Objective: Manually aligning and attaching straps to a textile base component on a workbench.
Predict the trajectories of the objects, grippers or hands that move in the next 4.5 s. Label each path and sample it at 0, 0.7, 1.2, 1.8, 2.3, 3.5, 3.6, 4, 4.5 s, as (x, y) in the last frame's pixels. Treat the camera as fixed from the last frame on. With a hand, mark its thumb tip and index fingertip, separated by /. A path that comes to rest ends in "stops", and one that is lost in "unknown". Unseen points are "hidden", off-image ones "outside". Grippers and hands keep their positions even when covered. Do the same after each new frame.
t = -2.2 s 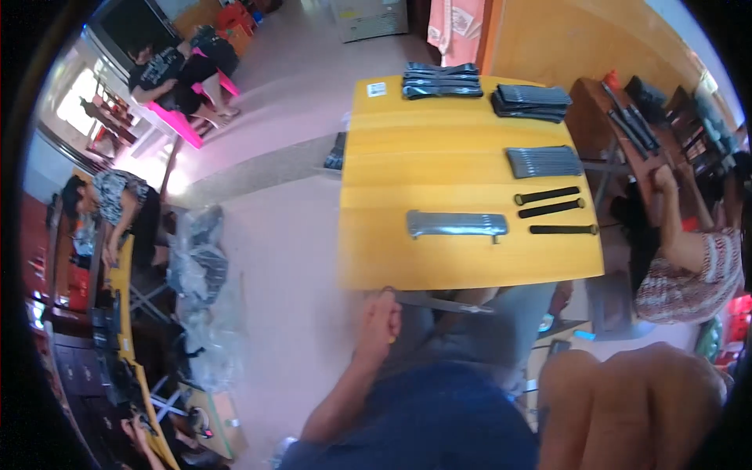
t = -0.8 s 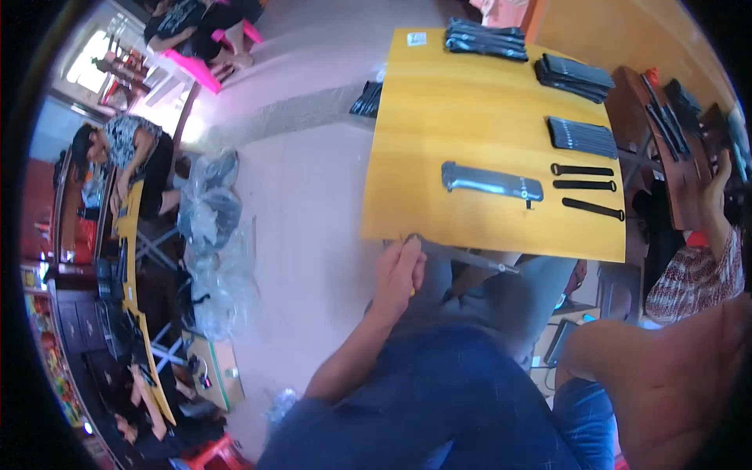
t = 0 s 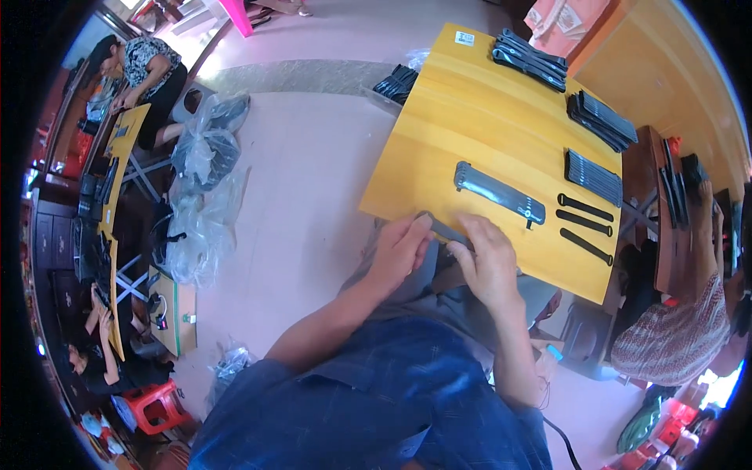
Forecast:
left hand: (424, 218)/(428, 238) (426, 246)/(430, 236) (429, 241)/(433, 229) (423, 238)/(428, 224) (428, 249)/(434, 231) (432, 240)/(437, 231) (434, 238)/(438, 230) (432, 237)/(435, 231) (428, 230)/(426, 230)
right hand: (454, 243)/(461, 220) (464, 230)/(465, 220) (454, 226)/(454, 217) stops

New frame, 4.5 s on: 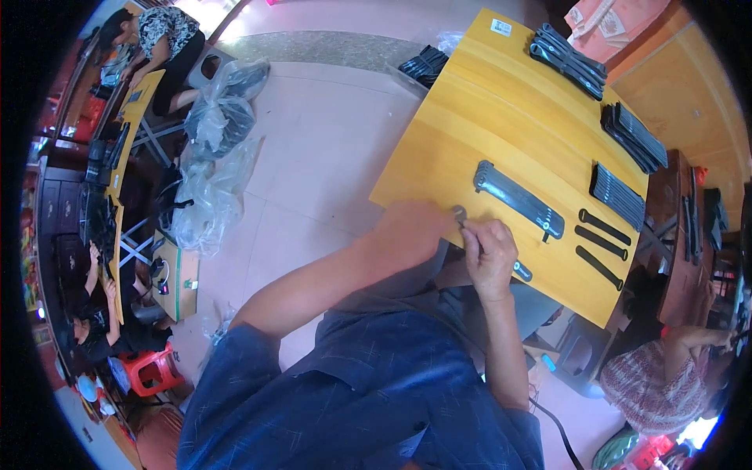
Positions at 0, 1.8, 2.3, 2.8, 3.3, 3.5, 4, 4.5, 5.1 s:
yellow-handled screwdriver: hidden hidden (446, 227) (440, 234) (440, 235) (440, 234) (433, 234) (426, 233) (437, 233)
left hand: (440, 229)/(439, 227) (436, 226)/(452, 216) (443, 233)/(445, 225) (434, 246)/(430, 234) (429, 247)/(427, 237) (430, 248)/(427, 238) (417, 238)/(418, 230) (419, 243)/(415, 235) (429, 247)/(424, 238)
right hand: (467, 232)/(470, 226) (469, 235)/(468, 225) (468, 238)/(468, 229) (458, 236)/(459, 226) (455, 240)/(453, 230) (456, 241)/(452, 230) (456, 238)/(452, 229) (456, 238)/(458, 225) (461, 234)/(460, 226)

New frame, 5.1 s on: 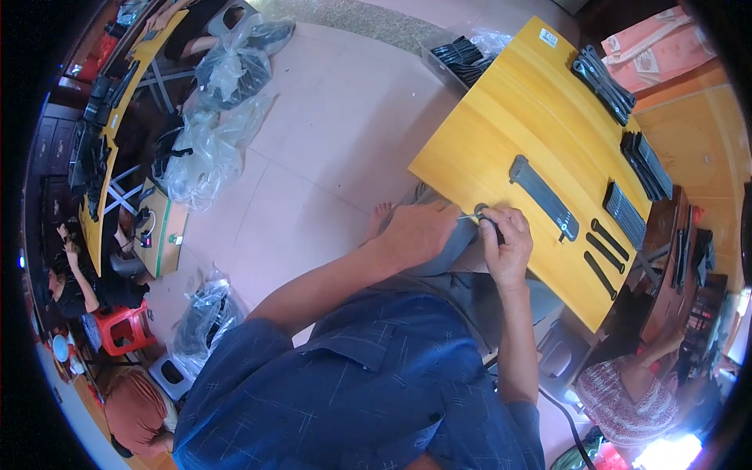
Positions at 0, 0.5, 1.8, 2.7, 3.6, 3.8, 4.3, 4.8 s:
yellow-handled screwdriver: (463, 216) (464, 218) (472, 216) (470, 212) (482, 215) (489, 220) (498, 225) (488, 242)
glossy grey strap: (493, 227) (494, 227) (499, 227) (499, 219) (494, 227) (498, 233) (509, 255) (506, 255)
left hand: (453, 228)/(450, 218) (455, 229)/(453, 219) (464, 225)/(456, 218) (459, 223)/(453, 216) (489, 226)/(476, 230) (488, 232)/(474, 237) (512, 242)/(500, 246) (518, 247)/(500, 250)
right hand: (486, 221)/(487, 212) (486, 222)/(487, 213) (488, 218)/(489, 216) (490, 213)/(490, 214) (493, 227)/(496, 227) (497, 233)/(499, 234) (515, 237)/(514, 236) (512, 238)/(511, 234)

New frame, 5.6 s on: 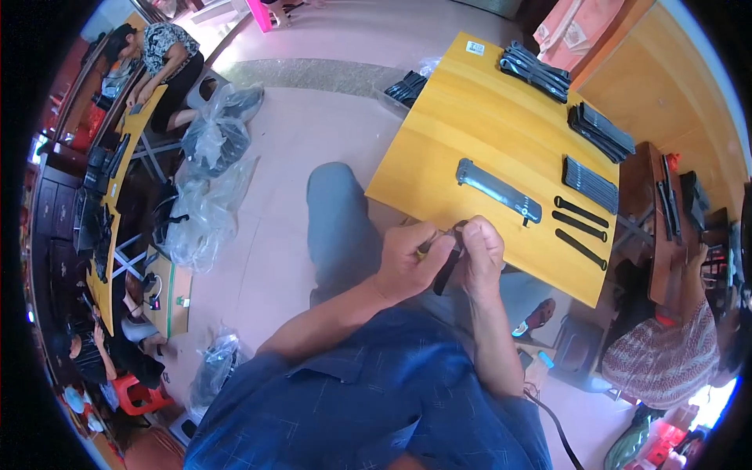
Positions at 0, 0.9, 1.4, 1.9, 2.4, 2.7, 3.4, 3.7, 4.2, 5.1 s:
yellow-handled screwdriver: (424, 248) hidden hidden (332, 227) (371, 258) (396, 278) (457, 323) (450, 330) (447, 279) (485, 110)
glossy grey strap: (455, 247) (452, 242) (472, 243) (379, 209) (428, 255) (460, 272) (477, 335) (472, 342) (498, 324) (486, 300)
black strap with loop end: (445, 273) (508, 258) (536, 250) (568, 286) (572, 271) stops
left hand: (450, 240)/(434, 254) (454, 237)/(442, 260) (431, 231)/(427, 254) (327, 190)/(330, 213) (398, 234)/(398, 252) (461, 279)/(448, 293) (471, 331)/(459, 334) (467, 339)/(454, 338) (443, 286)/(446, 284) (482, 112)/(485, 111)
right hand: (467, 225)/(457, 242) (455, 240)/(459, 246) (579, 253)/(564, 258) (609, 301)/(600, 303) (600, 293)/(598, 301) (590, 292)/(588, 294) (476, 337)/(472, 331) (479, 340)/(479, 333) (504, 331)/(503, 325) (493, 311)/(493, 309)

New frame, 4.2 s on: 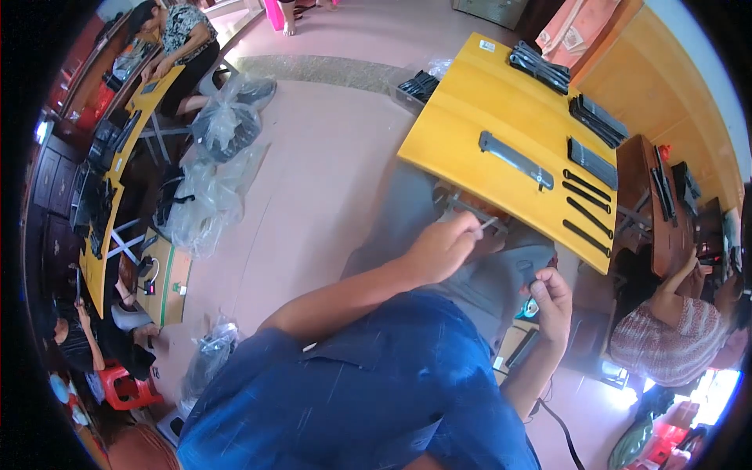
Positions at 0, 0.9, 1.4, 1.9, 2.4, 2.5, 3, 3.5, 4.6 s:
yellow-handled screwdriver: (479, 228) (497, 98) (492, 94) stops
glossy grey strap: (526, 278) (509, 263) (496, 240) (492, 198) (505, 183) stops
left hand: (475, 237)/(477, 237) (495, 100)/(497, 100) (494, 121)/(495, 115) (476, 190)/(473, 195) (468, 164)/(464, 174) (468, 163)/(464, 171) (474, 157)/(467, 162) (475, 158)/(467, 165) (471, 162)/(463, 168)
right hand: (533, 284)/(531, 280) (517, 272)/(516, 272) (504, 248)/(505, 250) (500, 202)/(501, 204) (535, 202)/(534, 205) (537, 198)/(537, 201) stops

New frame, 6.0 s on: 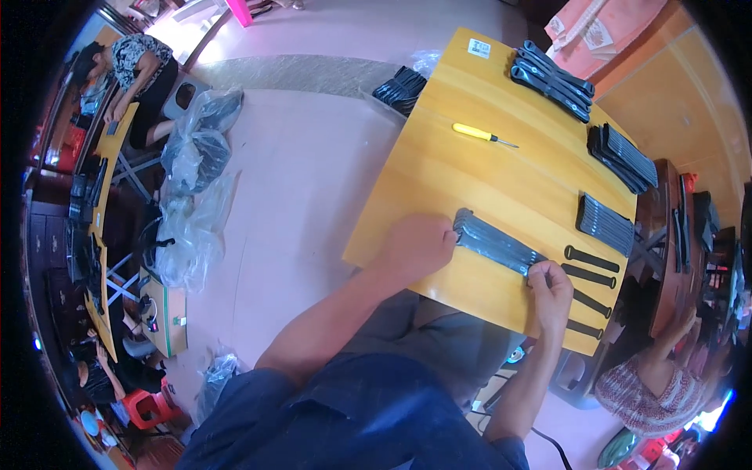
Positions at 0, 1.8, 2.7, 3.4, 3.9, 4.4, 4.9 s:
left hand: (450, 235)/(440, 239) (452, 235)/(443, 241) (447, 239)/(435, 243) (446, 237)/(434, 240) (447, 238)/(436, 241) (473, 321)/(484, 283) (475, 298)/(486, 242)

